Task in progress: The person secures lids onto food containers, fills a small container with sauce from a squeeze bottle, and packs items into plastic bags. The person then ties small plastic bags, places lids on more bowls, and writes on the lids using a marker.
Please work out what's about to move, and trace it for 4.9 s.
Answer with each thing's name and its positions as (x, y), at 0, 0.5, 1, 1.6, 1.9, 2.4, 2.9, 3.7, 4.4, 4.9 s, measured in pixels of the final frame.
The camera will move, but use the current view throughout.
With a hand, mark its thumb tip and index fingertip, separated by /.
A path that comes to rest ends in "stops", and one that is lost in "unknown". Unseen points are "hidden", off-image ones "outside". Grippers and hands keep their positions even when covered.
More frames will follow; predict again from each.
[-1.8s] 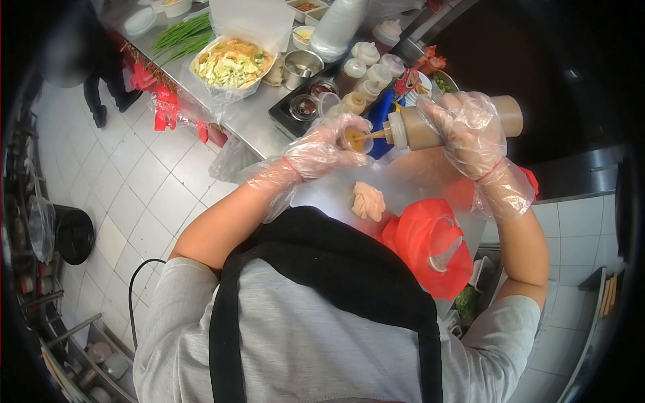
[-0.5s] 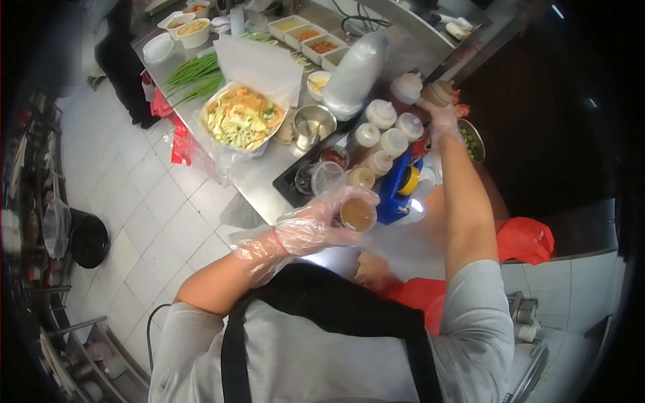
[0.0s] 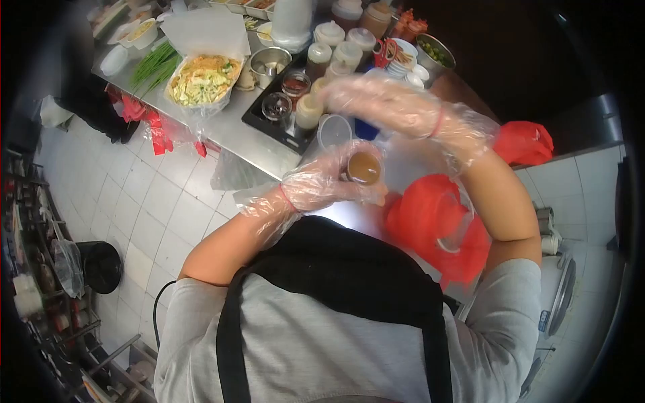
small clear sauce cup with lid: (363, 168) (334, 201) (332, 202) (333, 203) (334, 203) (335, 202) (332, 199) (332, 199) (332, 199) hidden
left hand: (373, 198)/(381, 160) (340, 218)/(342, 188) (332, 212)/(333, 192) (342, 203)/(336, 196) (332, 202)/(325, 194) (340, 205)/(329, 197) (309, 56)/(324, 37) outside outside outside
right hand: (345, 104)/(332, 99) (347, 207)/(346, 199) (341, 205)/(348, 201) (337, 206)/(343, 205) (327, 199)/(335, 199) (336, 207)/(340, 202) (351, 208)/(356, 206) (334, 172)/(337, 173) (287, 128)/(291, 123) (264, 70)/(270, 44)

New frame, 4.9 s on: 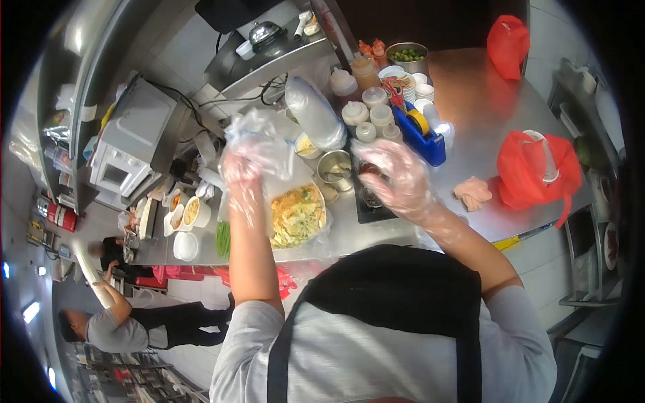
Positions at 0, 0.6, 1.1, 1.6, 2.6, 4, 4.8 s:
small clear sauce cup with lid: hidden hidden hidden hidden (479, 215) (461, 227) (476, 215)
small clear plastic bag: (262, 139) (392, 172) (497, 211) (469, 232) (448, 228) (456, 223) (473, 226)
left hand: (235, 130)/(244, 122) (385, 180)/(370, 158) (485, 223)/(481, 199) (483, 243)/(482, 242) (442, 236)/(443, 225) (457, 266)/(438, 243) (469, 230)/(462, 224)
right hand: (369, 175)/(364, 154) (408, 187)/(403, 173) (501, 202)/(505, 173) (467, 231)/(466, 223) (492, 219)/(490, 218) (462, 247)/(455, 219) (482, 222)/(478, 219)

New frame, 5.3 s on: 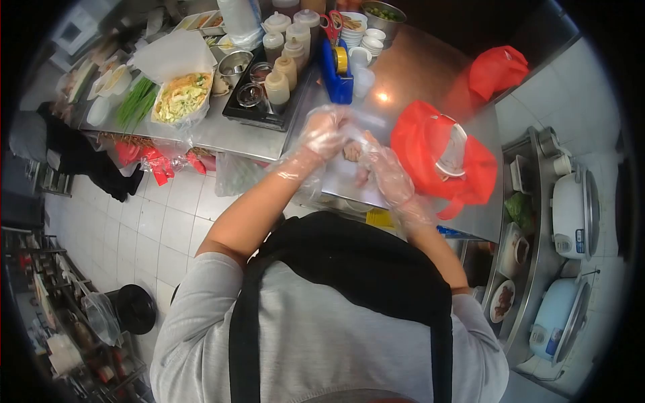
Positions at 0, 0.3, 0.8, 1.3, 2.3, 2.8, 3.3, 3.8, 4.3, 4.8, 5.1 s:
small clear sauce cup with lid: (353, 151) (367, 185) (347, 173) hidden hidden hidden hidden hidden (483, 154) hidden hidden
small clear plastic bag: (352, 143) (365, 172) (345, 166) (366, 159) (373, 150) (375, 157) (357, 163) (361, 171) (489, 153) hidden hidden
left hand: (354, 136)/(354, 125) (362, 169)/(370, 164) (347, 155)/(350, 157) (382, 153)/(387, 145) (369, 155)/(375, 153) (362, 153)/(369, 150) (357, 151)/(364, 154) (353, 175)/(369, 165) (440, 128)/(469, 99) (445, 122)/(464, 106) (447, 99)/(458, 95)
right hand: (360, 163)/(353, 158) (363, 158)/(354, 143) (367, 157)/(362, 148) (369, 167)/(378, 149) (380, 158)/(406, 145) (371, 159)/(393, 146) (355, 163)/(362, 159) (368, 164)/(373, 159) (524, 156)/(525, 154) (486, 155)/(501, 136) (513, 148)/(518, 136)

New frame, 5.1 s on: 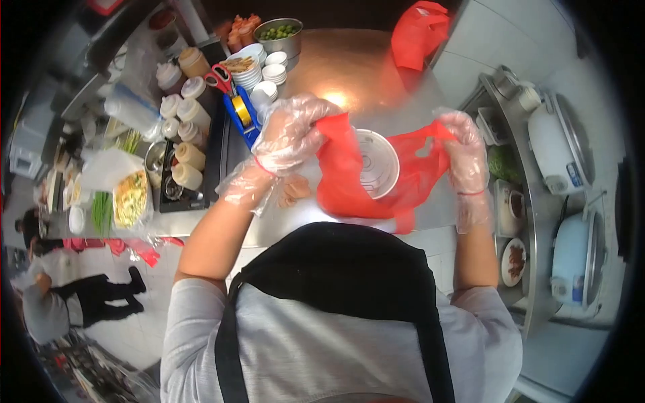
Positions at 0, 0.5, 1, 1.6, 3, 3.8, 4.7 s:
red carrier bag holding a lidded tub: (375, 173) (358, 178) (345, 120) (300, 44) (128, 84) stops
left hand: (320, 129)/(332, 116) (348, 136)/(355, 111) (244, 147)/(226, 126) (185, 201)/(172, 188) (135, 328)/(127, 324) (77, 270)/(80, 268) (66, 218)/(66, 216)
right hand: (438, 136)/(440, 117) (353, 128)/(360, 89) (352, 30)/(350, 18) outside (84, 53)/(85, 37) (74, 227)/(76, 225) (75, 206)/(78, 204)

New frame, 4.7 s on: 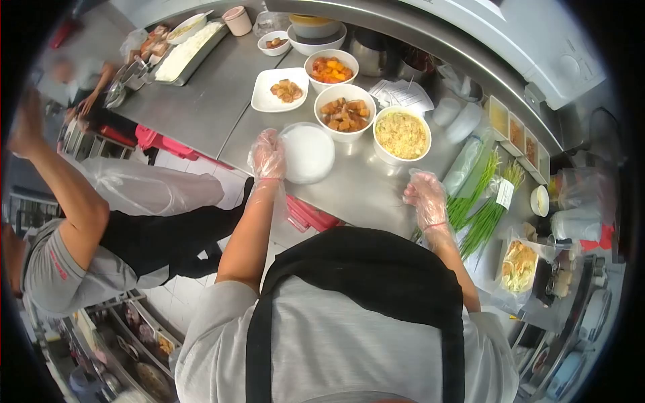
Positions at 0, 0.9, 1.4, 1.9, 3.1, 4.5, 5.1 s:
paper bowl of orange sweet-and-sour food: (332, 72) (330, 58) (315, 71) (369, 199) (385, 190) hidden (397, 201)
beige cloth: (542, 277) (542, 277) (542, 277) (540, 239) hidden (416, 207) (312, 238)
left hand: (279, 139)/(273, 131) (314, 52)/(305, 52) (268, 67)/(270, 73) (341, 185)/(335, 192) (368, 203)/(354, 195) (484, 250)/(486, 224) (357, 270)/(349, 243)
right hand: (416, 178)/(414, 176) (480, 235)/(478, 235) (590, 230)/(590, 223) (541, 252)/(537, 244) unknown

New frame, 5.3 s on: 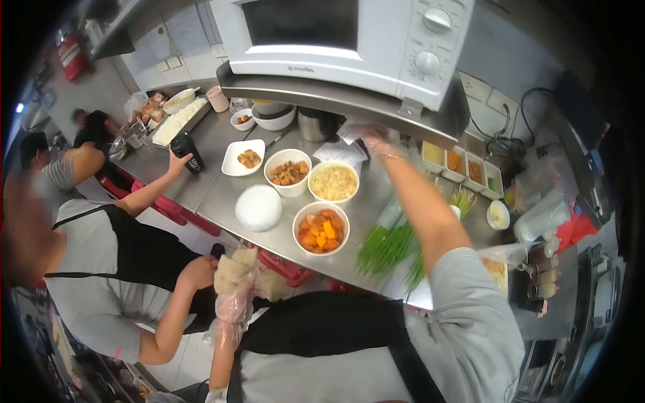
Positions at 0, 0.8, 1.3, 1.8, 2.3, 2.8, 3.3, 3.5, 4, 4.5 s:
paper bowl of orange sweet-and-sour food: (321, 230) (321, 230) (321, 235) (313, 237) (311, 248) stops
beige cloth: (247, 275) (356, 208) (377, 214) (362, 226) hidden hidden hidden hidden hidden hidden
left hand: (253, 274)/(251, 258) (329, 222)/(323, 196) (295, 232)/(291, 225) (293, 214)/(294, 206) (303, 223)/(300, 218) (297, 219)/(296, 215) (320, 219)/(320, 214) (303, 212)/(300, 207) (316, 217)/(315, 212) (313, 217)/(311, 212)
right hand: (351, 127)/(353, 116) (382, 225)/(381, 208) (391, 217)/(391, 215) (373, 202)/(367, 206) (336, 216)/(330, 211) (328, 221)/(325, 220) (337, 226)/(330, 225) (346, 237)/(340, 235) (335, 226)/(332, 224) (327, 222)/(326, 221)

